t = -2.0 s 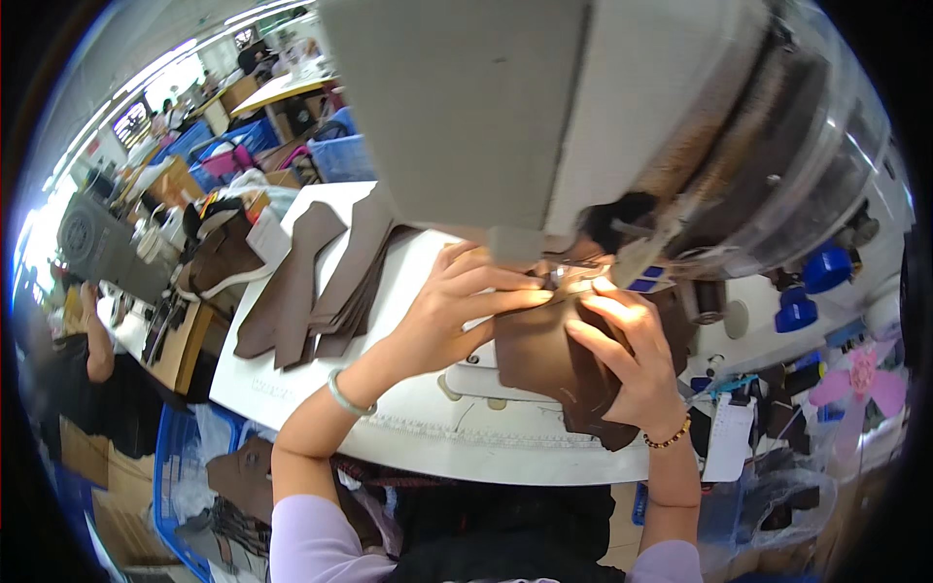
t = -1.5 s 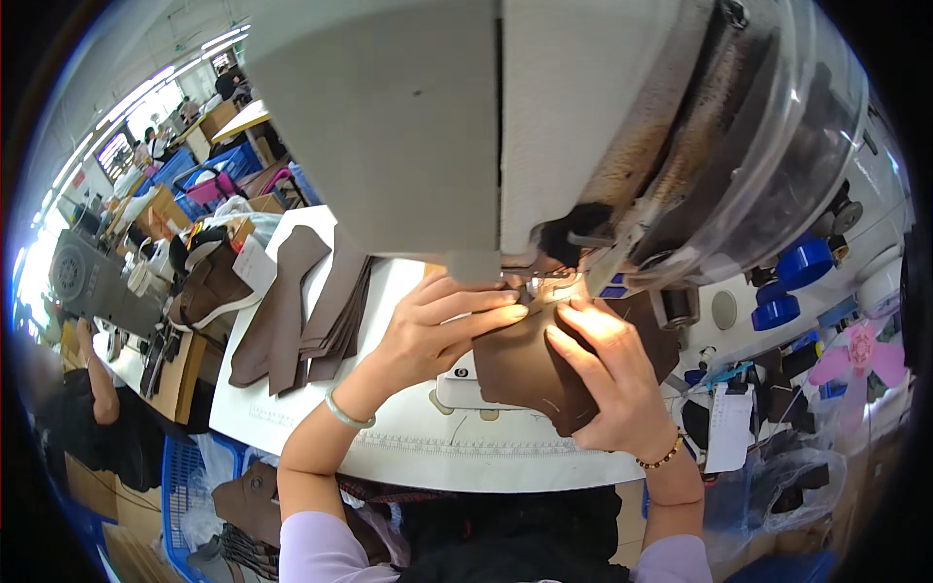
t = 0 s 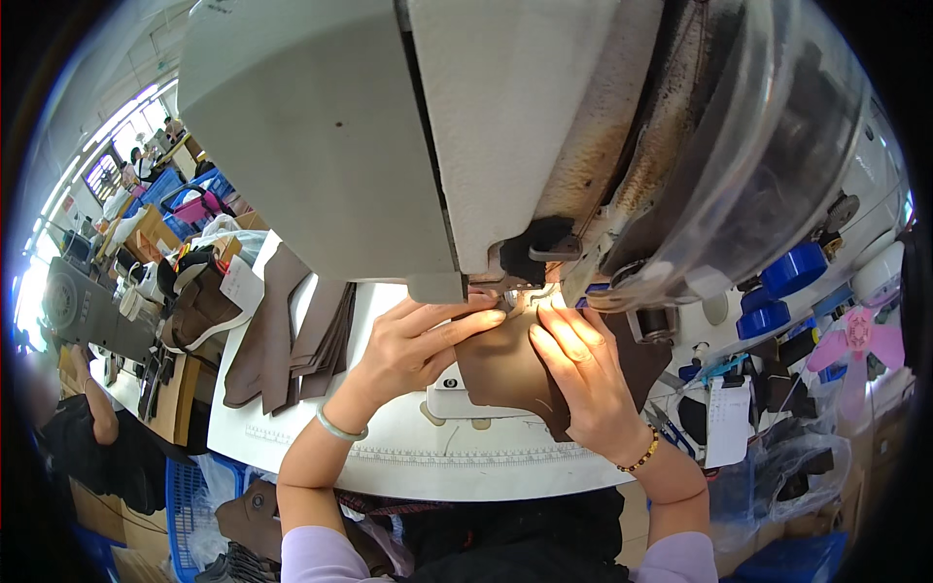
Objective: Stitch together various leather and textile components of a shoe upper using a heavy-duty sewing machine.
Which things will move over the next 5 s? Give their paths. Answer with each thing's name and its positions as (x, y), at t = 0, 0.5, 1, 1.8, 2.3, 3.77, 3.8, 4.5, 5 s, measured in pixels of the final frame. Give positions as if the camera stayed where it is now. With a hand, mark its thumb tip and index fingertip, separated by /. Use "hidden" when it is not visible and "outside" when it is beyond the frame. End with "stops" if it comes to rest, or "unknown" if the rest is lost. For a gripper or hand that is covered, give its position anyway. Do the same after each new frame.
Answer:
brown leather shoe upper: (513, 354) (515, 345) (515, 339) (514, 336) (512, 330) (528, 327) stops
left hand: (452, 335)/(495, 313) (455, 333)/(495, 309) (449, 331)/(497, 306) (450, 335)/(493, 305) (462, 334)/(486, 301) (482, 351)/(509, 319) stops
right hand: (551, 371)/(540, 329) (551, 367)/(538, 325) (552, 365)/(536, 321) (552, 369)/(535, 322) (552, 365)/(536, 318) (887, 261)/(885, 248) stops

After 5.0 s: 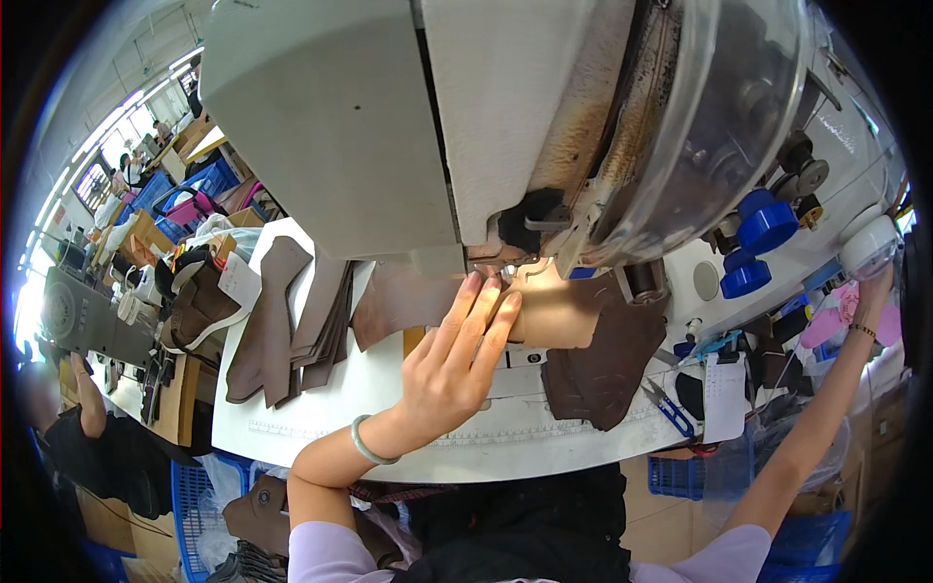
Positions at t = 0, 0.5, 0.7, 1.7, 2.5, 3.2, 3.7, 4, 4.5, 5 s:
left hand: (484, 328)/(504, 298) (485, 329)/(506, 298) (484, 328)/(508, 296) (466, 343)/(497, 301) (480, 340)/(498, 310) (481, 335)/(499, 308) (476, 339)/(500, 314) (480, 337)/(495, 309) (477, 338)/(495, 312) (466, 335)/(496, 307)
right hand: (886, 240)/(882, 228) (649, 252)/(614, 317) (614, 230)/(596, 291) (584, 362)/(578, 340) (554, 332)/(549, 334) (554, 328)/(547, 331) (549, 326)/(546, 326) stops

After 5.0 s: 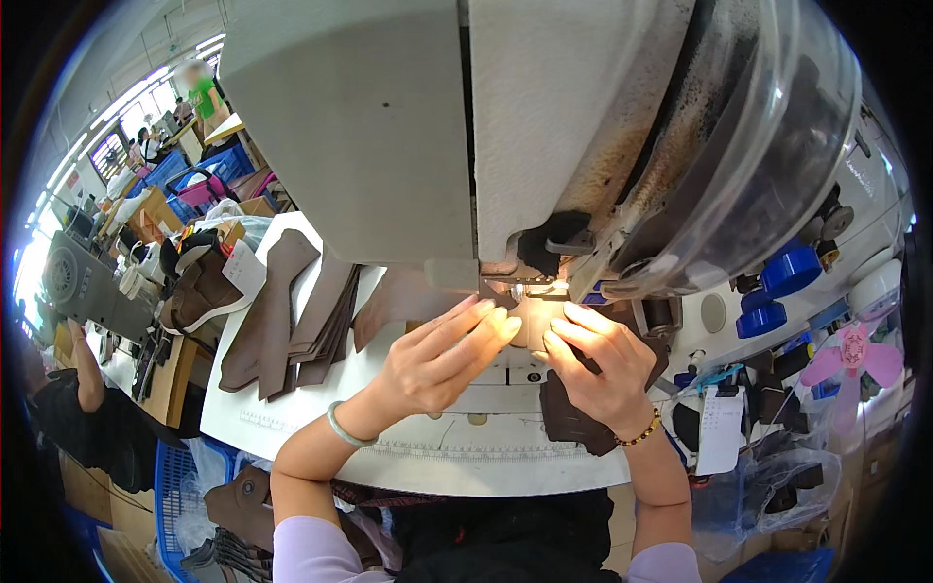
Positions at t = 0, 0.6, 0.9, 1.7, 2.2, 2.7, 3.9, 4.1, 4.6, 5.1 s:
brown leather shoe upper: (529, 315) (529, 312) (527, 311) (526, 312) (524, 312) (526, 306) (525, 300) stops
left hand: (469, 348)/(502, 323) (494, 337)/(503, 318) (496, 333)/(503, 315) (487, 335)/(507, 318) (487, 332)/(507, 317) (491, 334)/(503, 312) (492, 336)/(491, 302) stops
right hand: (547, 347)/(547, 342) (546, 340)/(550, 333) (544, 340)/(550, 329) (547, 346)/(556, 331) (541, 340)/(557, 338) (567, 338)/(573, 326) (570, 311)/(573, 305) (569, 309)/(576, 307) (568, 309)/(572, 305) (567, 314)/(579, 309)

